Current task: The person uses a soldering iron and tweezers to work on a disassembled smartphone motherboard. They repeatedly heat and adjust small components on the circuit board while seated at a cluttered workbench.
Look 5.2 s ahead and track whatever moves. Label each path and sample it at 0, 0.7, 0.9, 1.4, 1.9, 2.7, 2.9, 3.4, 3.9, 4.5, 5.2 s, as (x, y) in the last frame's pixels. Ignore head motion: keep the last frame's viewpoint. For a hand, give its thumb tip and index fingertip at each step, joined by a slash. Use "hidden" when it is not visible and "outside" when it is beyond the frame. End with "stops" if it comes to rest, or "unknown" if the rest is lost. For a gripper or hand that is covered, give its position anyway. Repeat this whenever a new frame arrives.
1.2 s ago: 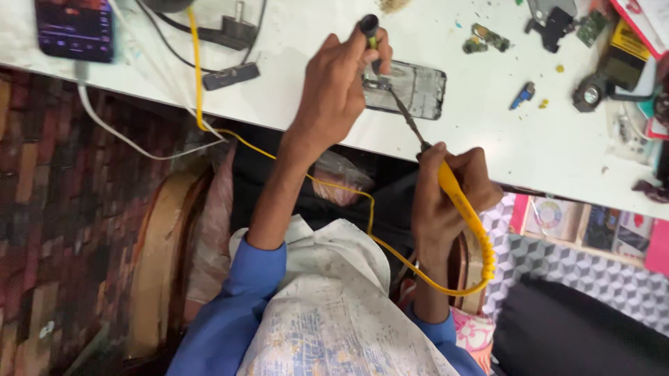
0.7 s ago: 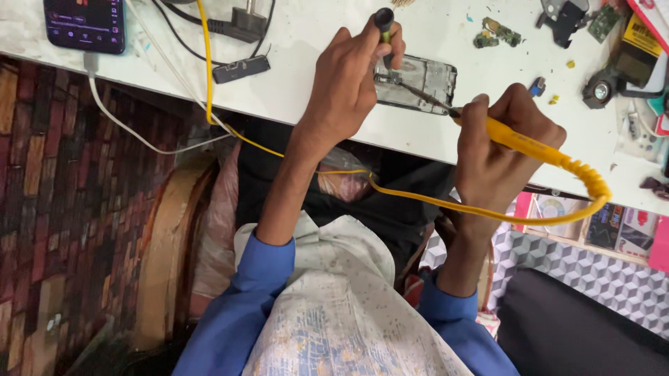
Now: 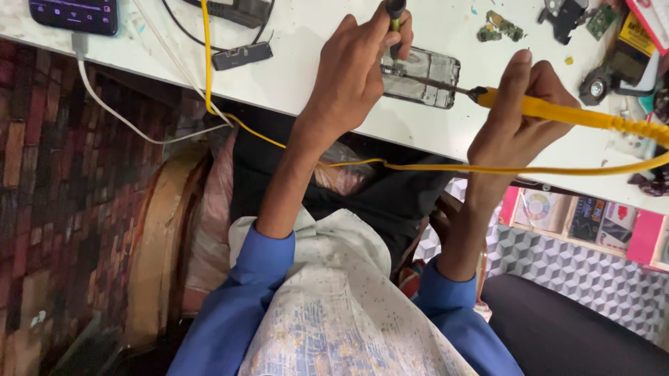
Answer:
yellow soldering iron: (526, 106) (511, 128) (516, 124) (508, 134) (477, 160) (508, 65) (513, 48) (501, 59) (503, 51) (503, 88) (503, 129)
black and green screwdriver: (395, 24) (389, 25) (391, 26) (396, 28) (395, 31) (382, 31) (381, 32) (372, 31) (369, 36) (374, 33) (374, 38)
left hand: (382, 40)/(412, 8) (385, 33)/(403, 30) (378, 42)/(405, 20) (377, 45)/(405, 22) (380, 45)/(403, 24) (368, 49)/(396, 18) (371, 46)/(395, 19) (368, 42)/(386, 38) (372, 39)/(384, 41) (370, 41)/(386, 40) (365, 51)/(395, 21)
right hand: (528, 56)/(515, 117) (493, 89)/(500, 119) (489, 91)/(513, 118) (502, 105)/(501, 131) (483, 122)/(475, 159) (500, 46)/(506, 60) (503, 35)/(508, 52) (495, 41)/(500, 59) (491, 33)/(492, 50) (492, 72)/(494, 79) (525, 117)/(504, 129)

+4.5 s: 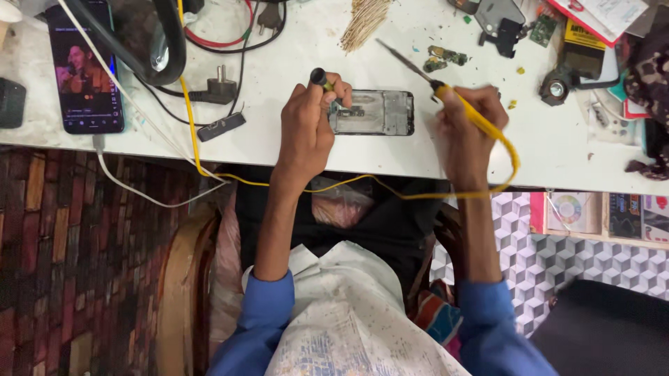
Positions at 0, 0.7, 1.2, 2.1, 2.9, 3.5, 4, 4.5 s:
yellow soldering iron: (463, 107) (473, 143) (477, 148) (478, 146) (480, 146) (478, 144) (482, 148) (477, 128)
left hand: (326, 94)/(339, 91) (322, 103)/(338, 76) (325, 95)/(339, 87) (329, 90)/(342, 88) (332, 89)/(342, 68) (332, 89)/(346, 82) (332, 92)/(344, 84) (331, 96)/(337, 68)
right hand: (449, 96)/(454, 100) (490, 129)/(475, 142) (486, 136)/(472, 145) (485, 130)/(472, 145) (486, 132)/(473, 142) (486, 132)/(474, 142) (490, 133)/(475, 142) (478, 112)/(474, 123)

